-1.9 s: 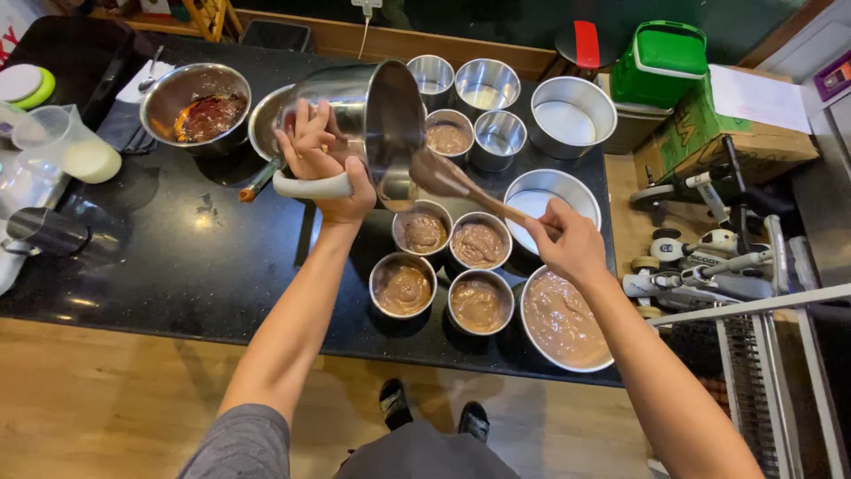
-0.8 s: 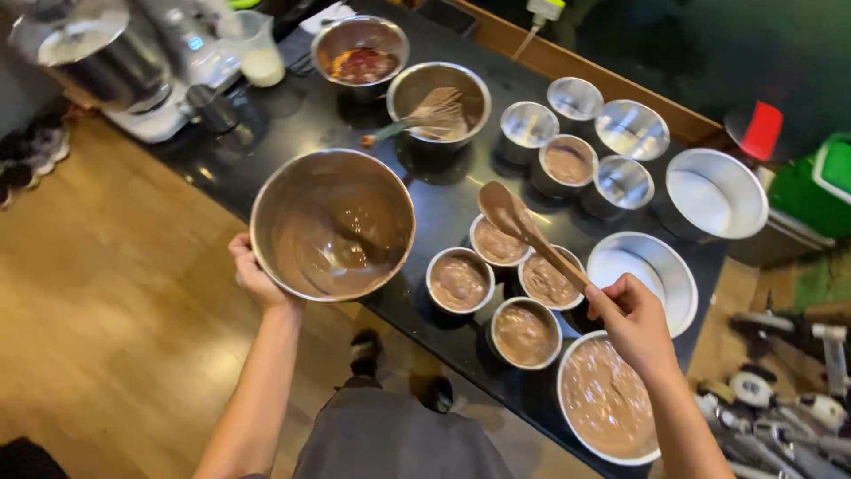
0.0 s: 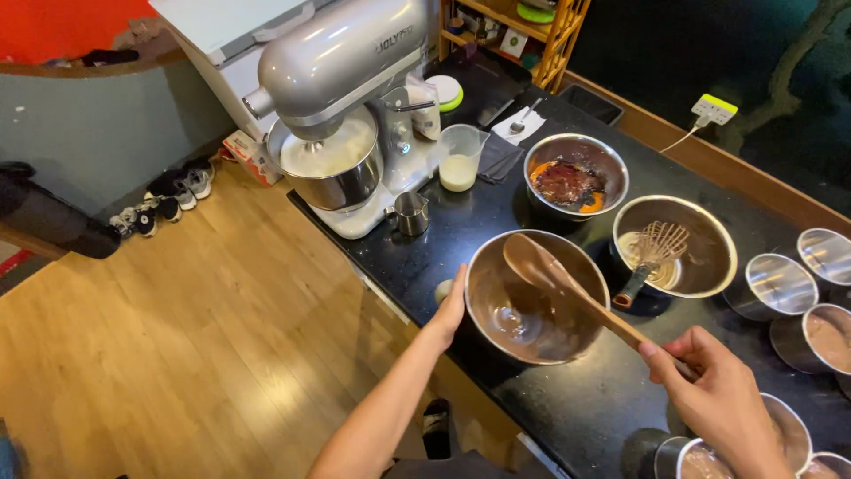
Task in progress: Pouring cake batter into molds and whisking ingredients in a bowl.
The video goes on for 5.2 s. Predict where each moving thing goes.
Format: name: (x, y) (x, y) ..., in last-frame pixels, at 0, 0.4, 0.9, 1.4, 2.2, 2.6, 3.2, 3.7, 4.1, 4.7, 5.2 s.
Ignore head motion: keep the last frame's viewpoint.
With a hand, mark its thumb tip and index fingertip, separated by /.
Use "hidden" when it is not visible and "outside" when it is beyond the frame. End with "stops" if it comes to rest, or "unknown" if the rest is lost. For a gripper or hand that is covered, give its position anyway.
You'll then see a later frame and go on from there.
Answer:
steel mixing bowl with gray handle: (536, 298) (533, 296) (533, 296) (533, 296) (533, 296) (531, 295) outside outside outside outside outside
spatula with wooden handle: (585, 301) (607, 306) (624, 338) (611, 337) (606, 336) (608, 355) outside outside outside outside outside
left hand: (455, 269)/(471, 268) (416, 191)/(418, 212) (396, 127)/(405, 145) (423, 152)/(418, 163) (438, 323)/(450, 316) (456, 266)/(478, 251) outside/(627, 430) outside outside outside outside
right hand: (647, 352)/(666, 362) (658, 368)/(674, 379) (673, 416)/(688, 433) (659, 406)/(673, 428) (645, 404)/(669, 420) (652, 434)/(676, 451) outside outside outside outside outside

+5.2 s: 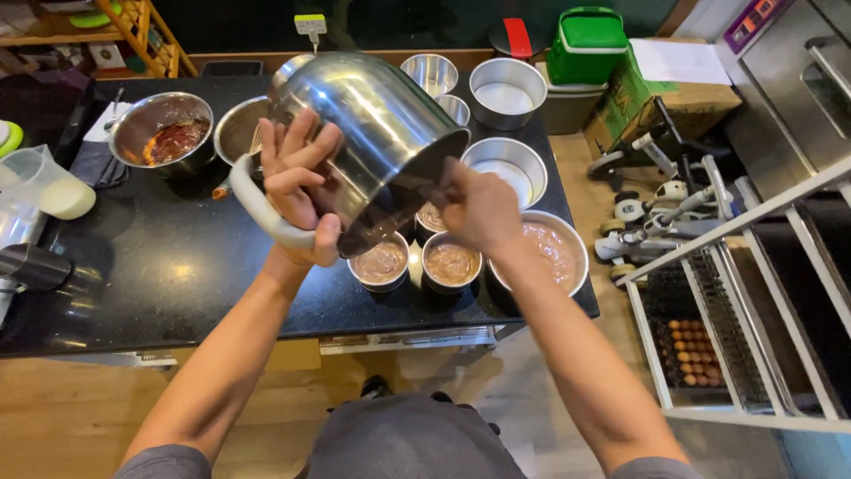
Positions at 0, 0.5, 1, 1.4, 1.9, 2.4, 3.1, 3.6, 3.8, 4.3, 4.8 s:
steel mixing bowl with gray handle: (372, 149) (369, 142) (367, 142) (369, 138) (365, 146) (358, 144) (331, 149) (324, 158) (337, 162) (312, 156) (335, 151)
spatula with wooden handle: (423, 186) (424, 198) (424, 221) (440, 211) (458, 201) (426, 249) (410, 263) (400, 221) (375, 215) (416, 192) (388, 243)
left hand: (336, 204)/(313, 177) (331, 208)/(310, 187) (331, 215)/(314, 196) (336, 206)/(319, 189) (339, 217)/(325, 204) (340, 203)/(328, 198) (322, 190)/(310, 179) (296, 183)/(282, 168) (297, 184)/(283, 167) (276, 184)/(256, 166) (308, 185)/(290, 171)
right hand: (426, 193)/(446, 189) (437, 208)/(457, 204) (437, 228)/(454, 233) (472, 202)/(491, 210) (474, 212)/(493, 222) (457, 263)/(468, 268) (461, 278)/(476, 279) (446, 248)/(461, 255) (410, 249)/(424, 254) (474, 212)/(492, 214) (425, 252)/(440, 263)

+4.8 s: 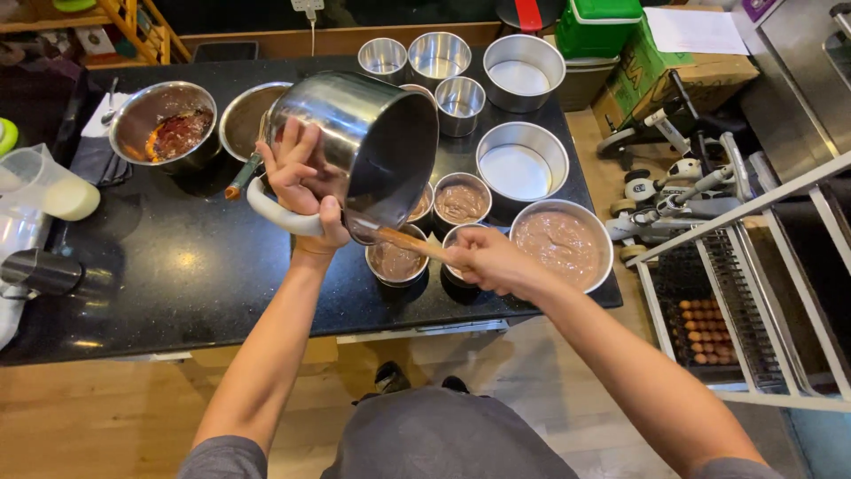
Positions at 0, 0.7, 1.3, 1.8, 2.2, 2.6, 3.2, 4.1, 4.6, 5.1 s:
steel mixing bowl with gray handle: (359, 153) (413, 150) (416, 162) (445, 158) (472, 155) (549, 154) (542, 141) (567, 163) (510, 146) (585, 190)
spatula with wooden handle: (410, 242) (510, 251) (511, 260) (475, 233) (575, 176) (559, 263) (612, 275) (518, 223) (629, 185) (594, 253)
left hand: (330, 188)/(311, 174) (394, 172)/(377, 152) (399, 176)/(384, 155) (402, 172)/(390, 148) (427, 172)/(414, 146) (522, 172)/(508, 146) (509, 149)/(499, 124) (504, 182)/(482, 162) (414, 145)/(425, 138) (538, 170)/(543, 126)
right hand: (448, 251)/(463, 262) (551, 289)/(567, 294) (549, 299)/(566, 305) (521, 279)/(532, 274) (641, 225)/(666, 229) (618, 290)/(634, 306) (638, 317)/(659, 333) (540, 242)/(549, 264) (671, 244)/(689, 254) (610, 270)/(620, 264)

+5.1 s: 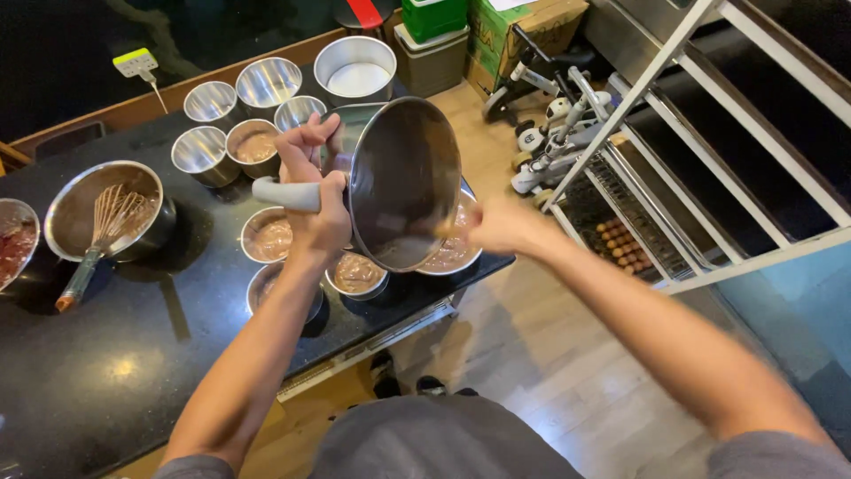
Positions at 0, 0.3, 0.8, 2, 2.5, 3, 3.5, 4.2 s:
steel mixing bowl with gray handle: (390, 181) (374, 164) (346, 147) (333, 165) (334, 190) (319, 227) (92, 390) outside
spatula with wooden handle: (449, 229) (421, 207) (473, 211) (476, 235) (480, 231) (366, 255) (116, 383) outside
left hand: (336, 179)/(319, 136) (312, 170)/(289, 134) (285, 125)/(259, 93) (293, 161)/(269, 135) (298, 185)/(268, 163) (245, 251)/(212, 230) (18, 472)/outside outside
right hand: (469, 238)/(475, 230) (476, 242)/(492, 251) (561, 228)/(545, 224) (508, 265)/(530, 266) (515, 260)/(537, 262) (423, 258)/(418, 246) (132, 361)/(136, 365) outside

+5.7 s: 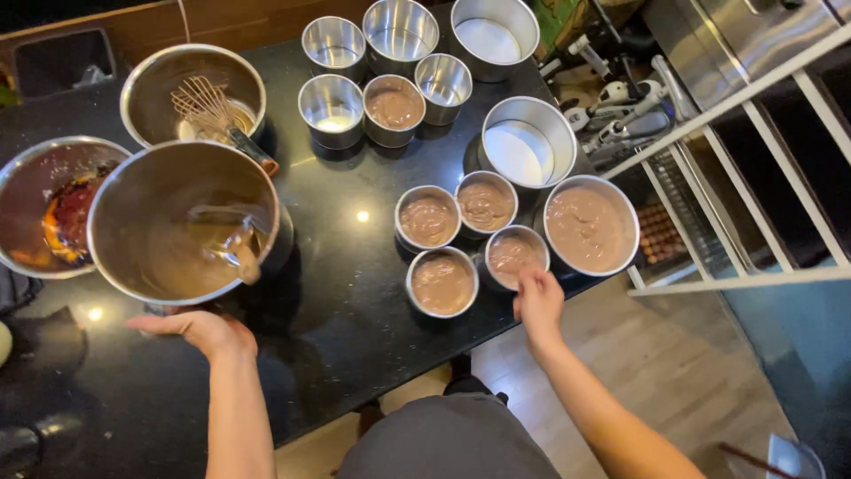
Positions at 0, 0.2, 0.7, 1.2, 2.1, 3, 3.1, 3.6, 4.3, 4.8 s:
small round mold with batter: (428, 218) (428, 218) (428, 218) (428, 218) (428, 218) (420, 209) (416, 212) (409, 214) stops
small round mold with batter: (485, 202) (485, 202) (485, 202) (485, 202) (485, 202) (474, 194) (473, 190) (466, 190) (462, 195) (457, 195)
left hand: (135, 329)/(163, 287) (317, 311)/(306, 312) (428, 309)/(420, 314) (442, 306)/(438, 312) (438, 309)/(436, 318) (388, 222)/(382, 227) (391, 228)/(384, 236) (384, 233)/(381, 244) (388, 241)/(383, 249) (389, 230)/(382, 238)
right hand: (522, 275)/(520, 276) (533, 282)/(528, 293) (530, 277)/(529, 289) (527, 273)/(524, 283) (530, 262)/(531, 278) (500, 194)/(504, 208) (500, 190)/(503, 202) (490, 190)/(496, 202) (491, 196)/(502, 205) (488, 191)/(495, 199)

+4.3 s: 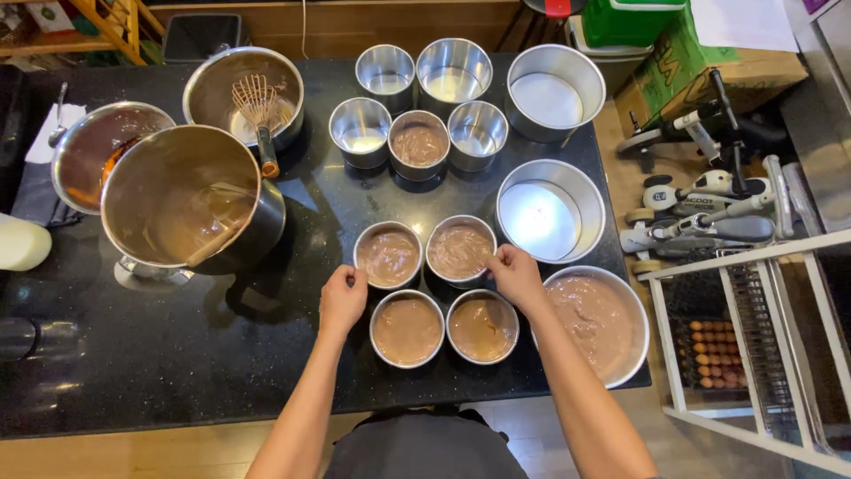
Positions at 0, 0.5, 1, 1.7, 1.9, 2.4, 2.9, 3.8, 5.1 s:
small round mold with batter: (388, 255) (389, 252) (390, 248) (390, 255) (390, 255) (390, 255) (380, 266) (317, 322) (342, 305)
small round mold with batter: (419, 141) (419, 141) (419, 141) (418, 144) (417, 148) (427, 197) (420, 201) (386, 254) (392, 256)
large round mold with batter: (592, 326) (592, 326) (592, 326) (592, 326) (592, 326) (592, 326) (592, 326) (592, 326) (577, 312)
left hand: (363, 273)/(359, 278) (363, 263)/(357, 269) (370, 267)/(366, 280) (406, 164)/(395, 174) (404, 165)/(395, 171) (403, 201)/(393, 207) (369, 231)/(364, 233) (294, 345)/(292, 351) (328, 341)/(301, 347)
right hand: (490, 259)/(501, 272) (489, 254)/(496, 264) (492, 256)/(495, 267) (530, 237)/(520, 246) (528, 245)/(526, 240) (506, 231)/(517, 246) (448, 193)/(456, 200) (403, 228)/(403, 226) (616, 326)/(618, 343)

